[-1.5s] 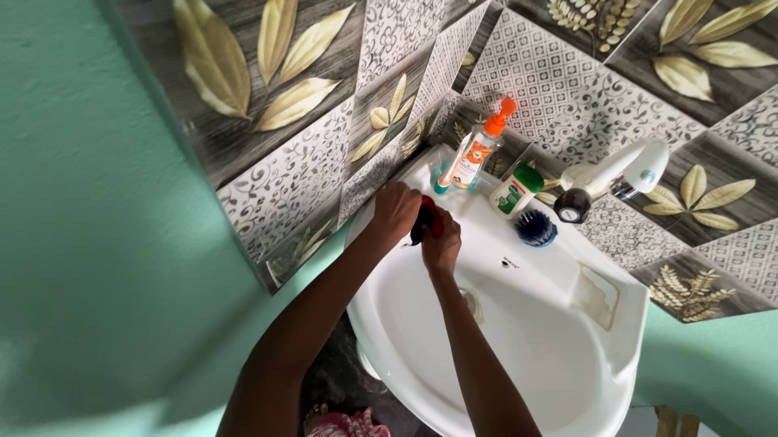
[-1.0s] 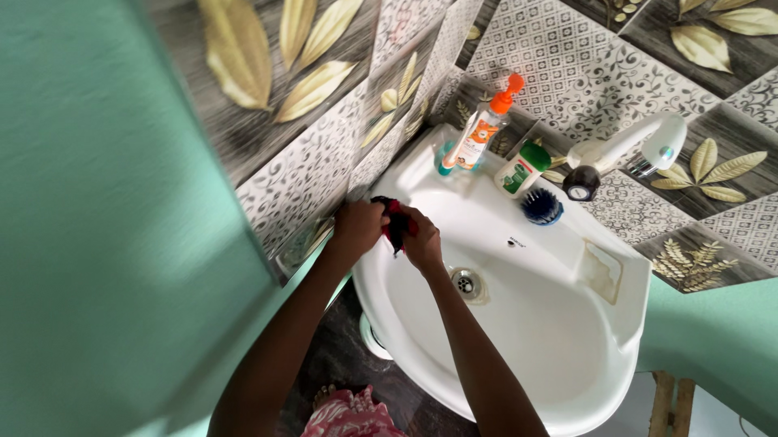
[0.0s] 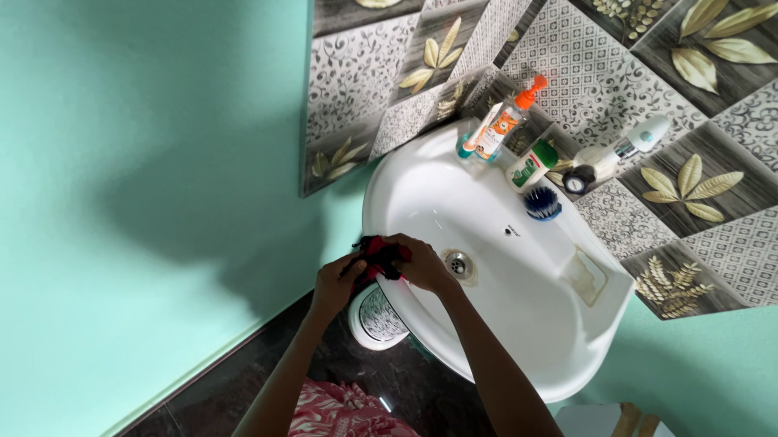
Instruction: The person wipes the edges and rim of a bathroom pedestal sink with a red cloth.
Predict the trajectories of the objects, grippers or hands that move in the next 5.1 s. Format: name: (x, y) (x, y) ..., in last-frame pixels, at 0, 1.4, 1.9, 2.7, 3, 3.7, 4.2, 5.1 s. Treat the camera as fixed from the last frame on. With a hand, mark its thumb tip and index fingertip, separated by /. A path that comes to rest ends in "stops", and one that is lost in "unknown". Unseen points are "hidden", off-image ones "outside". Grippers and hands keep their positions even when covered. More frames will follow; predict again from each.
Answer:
red and black cloth: (381, 257) (384, 174) (360, 207) (407, 345) (505, 415) (427, 297) (403, 154) (395, 162)
left hand: (365, 262)/(359, 252) (373, 180)/(363, 191) (351, 200)/(355, 215) (394, 344)/(399, 357) (491, 408)/(491, 415) (416, 277)/(418, 276) (393, 133)/(379, 134) (381, 168)/(398, 140)
right hand: (399, 267)/(387, 243) (390, 177)/(388, 153) (367, 202)/(365, 184) (420, 354)/(409, 335) (523, 429)/(508, 396) (441, 289)/(432, 288) (422, 139)/(422, 140) (393, 192)/(404, 146)

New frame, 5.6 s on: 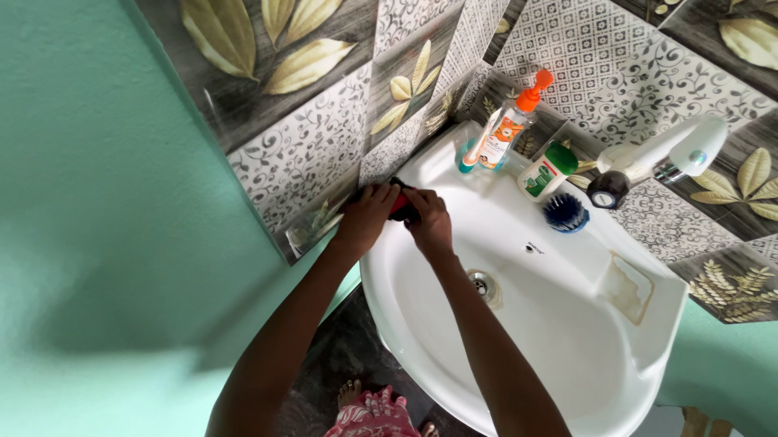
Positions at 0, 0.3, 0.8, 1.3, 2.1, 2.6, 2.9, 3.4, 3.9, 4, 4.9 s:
red and black cloth: (399, 203) (380, 237) (364, 305) (376, 319) (460, 414) outside outside (435, 362) (466, 291) (478, 264) (465, 203)
left hand: (379, 212)/(392, 185) (354, 242)/(369, 217) (357, 320)/(347, 291) (385, 332)/(361, 305) (469, 417)/(444, 402) outside outside (423, 387)/(417, 357) (442, 295)/(456, 272) (453, 271)/(465, 247) (452, 225)/(456, 197)
right hand: (408, 218)/(405, 190) (392, 247)/(384, 220) (390, 301)/(366, 284) (397, 308)/(374, 292) (473, 393)/(449, 386) (604, 434)/(590, 428) (680, 431)/(666, 421) (460, 364)/(440, 339) (475, 305)/(478, 275) (494, 278)/(495, 252) (484, 211)/(478, 186)

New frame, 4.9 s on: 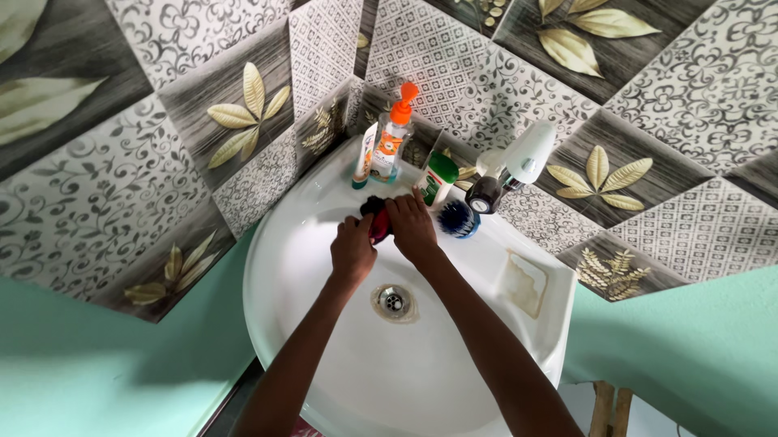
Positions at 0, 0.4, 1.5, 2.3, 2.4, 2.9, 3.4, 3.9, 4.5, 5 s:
red and black cloth: (378, 220) (405, 267) (430, 251) (498, 264) (486, 254) (457, 258) (416, 239) (478, 257) (491, 273) (516, 270)
left hand: (369, 244)/(369, 215) (398, 287)/(396, 271) (412, 257)/(411, 240) (478, 282)/(482, 261) (472, 272)/(475, 252) (446, 271)/(446, 255) (396, 251)/(393, 232) (459, 275)/(464, 254) (470, 298)/(475, 282) (495, 292)/(498, 270)
right hand: (398, 225)/(388, 201) (412, 267)/(408, 246) (444, 264)/(450, 245) (505, 270)/(514, 254) (497, 260)/(504, 242) (473, 247)/(474, 238) (427, 252)/(436, 232) (489, 252)/(492, 239) (501, 275)/(509, 273) (526, 281)/(529, 265)

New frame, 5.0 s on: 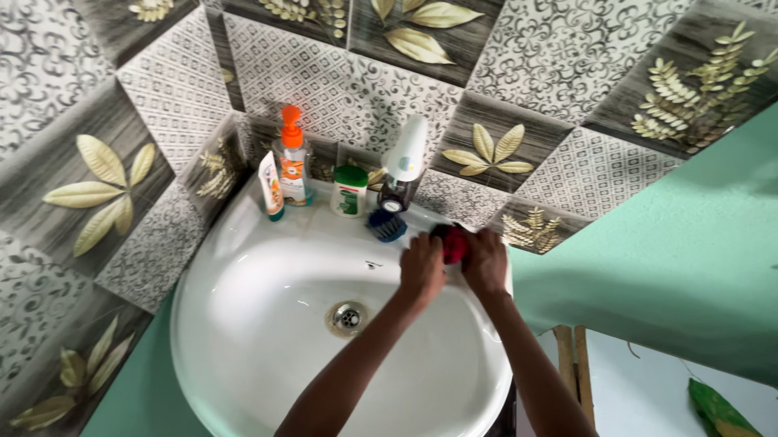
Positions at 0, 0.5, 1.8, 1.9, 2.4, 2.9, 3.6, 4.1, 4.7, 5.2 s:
red and black cloth: (451, 244) (453, 251) (533, 303) (535, 290) (523, 251) (513, 254) (512, 299) (516, 253) (487, 252) (482, 276)
left hand: (438, 270)/(434, 249) (442, 261)/(442, 259) (511, 289)/(511, 279) (515, 281)/(513, 270) (499, 241)/(507, 225) (491, 258)/(498, 239) (484, 306)/(495, 290) (485, 247)/(494, 234) (477, 265)/(480, 237) (472, 280)/(469, 278)
right hand: (463, 252)/(461, 236) (467, 253)/(463, 244) (534, 321)/(540, 284) (538, 306)/(541, 275) (522, 258)/(534, 244) (515, 262)/(527, 250) (520, 310)/(525, 296) (531, 261)/(535, 245) (502, 262)/(493, 238) (494, 282)/(488, 276)

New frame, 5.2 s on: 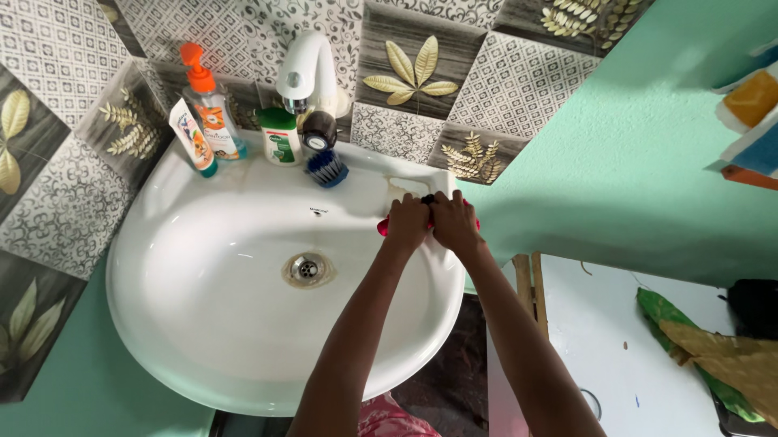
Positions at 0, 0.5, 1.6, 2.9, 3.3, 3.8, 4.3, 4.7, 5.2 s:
red and black cloth: (429, 216) (422, 204) (411, 198) (466, 281) (470, 188) (459, 199) (457, 228) (462, 254) (465, 280)
left hand: (422, 221)/(419, 220) (411, 215)/(415, 199) (399, 208)/(402, 195) (451, 278)/(456, 266) (455, 193)/(459, 182) (445, 201)/(456, 187) (443, 236)/(453, 218) (441, 261)/(457, 253) (443, 283)/(448, 282)
right hand: (440, 219)/(434, 214) (433, 213)/(426, 197) (407, 218)/(421, 197) (460, 292)/(475, 275) (464, 201)/(474, 178) (463, 218)/(467, 196) (462, 248)/(469, 224) (469, 268)/(470, 249) (472, 295)/(476, 277)

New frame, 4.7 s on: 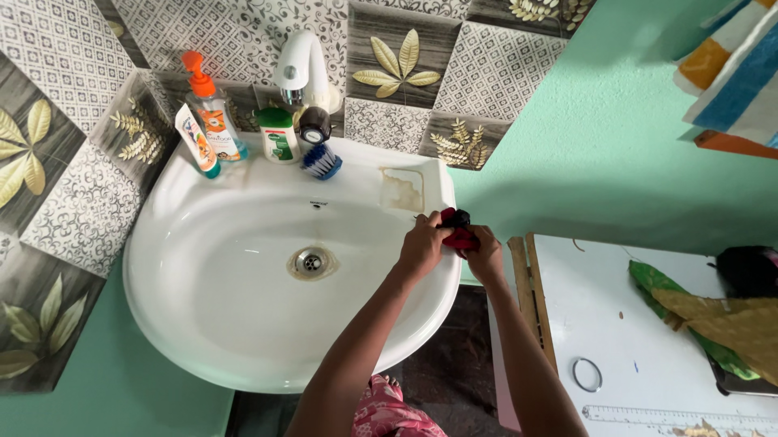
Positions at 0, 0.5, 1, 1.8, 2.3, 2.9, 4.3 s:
red and black cloth: (457, 232) (462, 257) (460, 287) (458, 309) (456, 223) (456, 238) (374, 363)
left hand: (437, 240)/(452, 230) (440, 262)/(445, 260) (438, 294)/(443, 294) (430, 302)/(442, 300) (443, 241)/(452, 215) (443, 252)/(447, 241) (356, 347)/(370, 348)
right hand: (465, 246)/(465, 227) (469, 272)/(472, 254) (471, 299)/(469, 285) (459, 327)/(465, 304) (461, 227)/(462, 210) (463, 239)/(462, 230) (376, 383)/(382, 363)

